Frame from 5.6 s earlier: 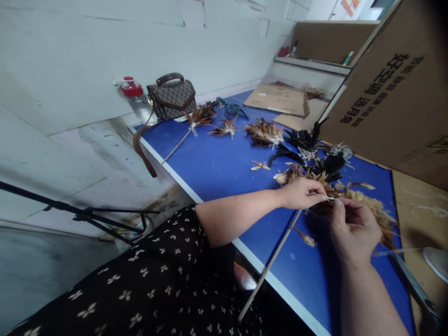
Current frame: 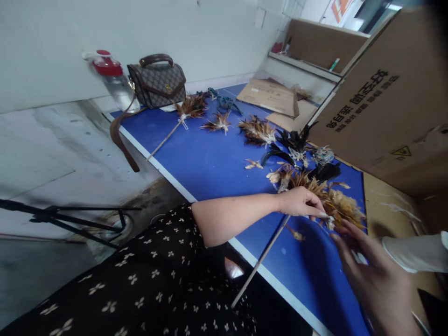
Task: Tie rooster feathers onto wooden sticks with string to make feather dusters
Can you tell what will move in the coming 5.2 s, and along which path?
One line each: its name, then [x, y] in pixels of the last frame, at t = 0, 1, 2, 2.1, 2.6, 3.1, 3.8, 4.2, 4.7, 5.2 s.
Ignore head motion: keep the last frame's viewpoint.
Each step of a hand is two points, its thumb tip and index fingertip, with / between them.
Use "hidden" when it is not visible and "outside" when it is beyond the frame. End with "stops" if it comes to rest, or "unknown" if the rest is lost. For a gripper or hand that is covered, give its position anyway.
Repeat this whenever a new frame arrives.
wooden stick with brown feathers: [289, 216] [292, 210] [293, 216] [296, 214] [300, 214] [296, 215] [295, 212] [293, 212] [293, 216] [298, 218]
piece of white string: [329, 218] [318, 207] [312, 211] [314, 210] [316, 210] [314, 208] [312, 204] [305, 204] [315, 208] [316, 209]
left hand: [334, 225]/[322, 218] [315, 207]/[311, 207] [311, 213]/[310, 214] [312, 211]/[310, 212] [319, 213]/[311, 211] [314, 210]/[308, 211] [310, 208]/[305, 209] [302, 207]/[299, 209] [313, 207]/[314, 208] [314, 210]/[313, 211]

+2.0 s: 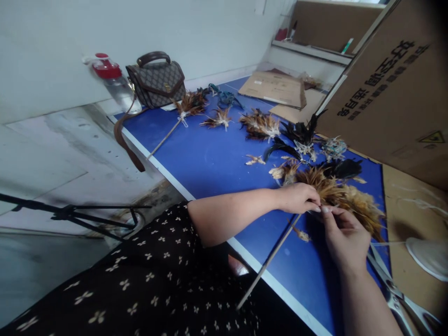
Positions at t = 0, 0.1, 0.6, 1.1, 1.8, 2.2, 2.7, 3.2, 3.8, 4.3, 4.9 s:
piece of white string: [321, 209] [324, 208] [325, 208] [322, 205] [321, 201] [313, 202] [324, 206] [325, 207] [325, 204] stops
left hand: [320, 211]/[319, 212] [321, 210]/[318, 210] [329, 211]/[319, 209] [323, 208]/[316, 209] [319, 206]/[312, 207] [309, 204]/[307, 207] [322, 204]/[323, 206] [323, 208]/[322, 209] [337, 209]/[326, 205] [334, 207]/[323, 203] [326, 206]/[321, 205]
right hand: [324, 207]/[324, 208] [325, 208]/[327, 205] [320, 209]/[323, 207] [323, 212]/[322, 210] [317, 210]/[317, 208] [312, 214]/[310, 209] [325, 210]/[325, 209] [325, 208]/[326, 207] [326, 206]/[332, 205] [323, 206]/[324, 203] [324, 207]/[326, 206]

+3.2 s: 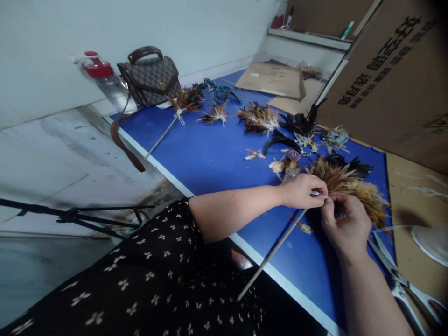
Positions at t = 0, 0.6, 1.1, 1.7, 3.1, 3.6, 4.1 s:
left hand: [325, 200]/[324, 200] [339, 200]/[328, 196] [337, 198]/[325, 194] [328, 197]/[323, 196] [330, 194]/[326, 195] [325, 196]/[321, 195] [324, 196]/[319, 197]

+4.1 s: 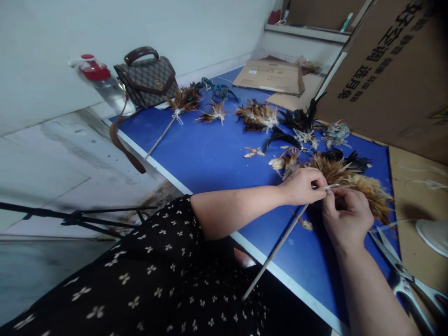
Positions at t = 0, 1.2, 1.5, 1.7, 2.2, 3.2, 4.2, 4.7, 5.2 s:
left hand: [325, 191]/[320, 193] [327, 189]/[323, 188] [327, 191]/[322, 188] [326, 193]/[327, 182] [324, 190]/[324, 188] stops

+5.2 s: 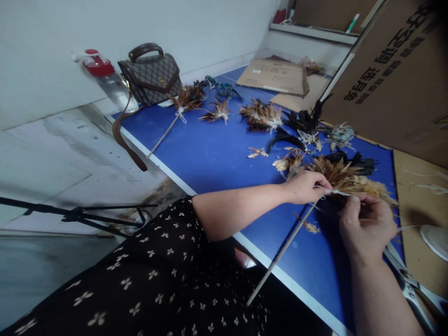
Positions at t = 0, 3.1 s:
piece of white string: [339, 192] [348, 185]
left hand: [331, 191]/[330, 192] [341, 186]/[340, 189]

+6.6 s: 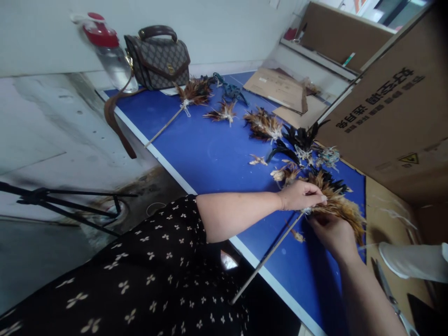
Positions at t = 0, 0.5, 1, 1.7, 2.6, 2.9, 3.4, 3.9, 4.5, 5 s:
wooden stick with brown feathers: [303, 212] [303, 211] [288, 223] [312, 210] [314, 206] [309, 200] [304, 195] [306, 194] [304, 189] [302, 185]
piece of white string: [315, 207] [317, 215] [319, 211] [321, 206] [321, 203] [310, 204] [307, 205] [327, 210] [311, 203] [307, 200]
left hand: [330, 200]/[326, 206] [333, 187]/[324, 200] [340, 247]/[339, 244] [326, 201]/[312, 209] [331, 199]/[319, 201] [325, 190]/[314, 194] [323, 189]/[313, 195] [317, 184]/[310, 187] [311, 174]/[306, 178] [309, 171]/[305, 174]

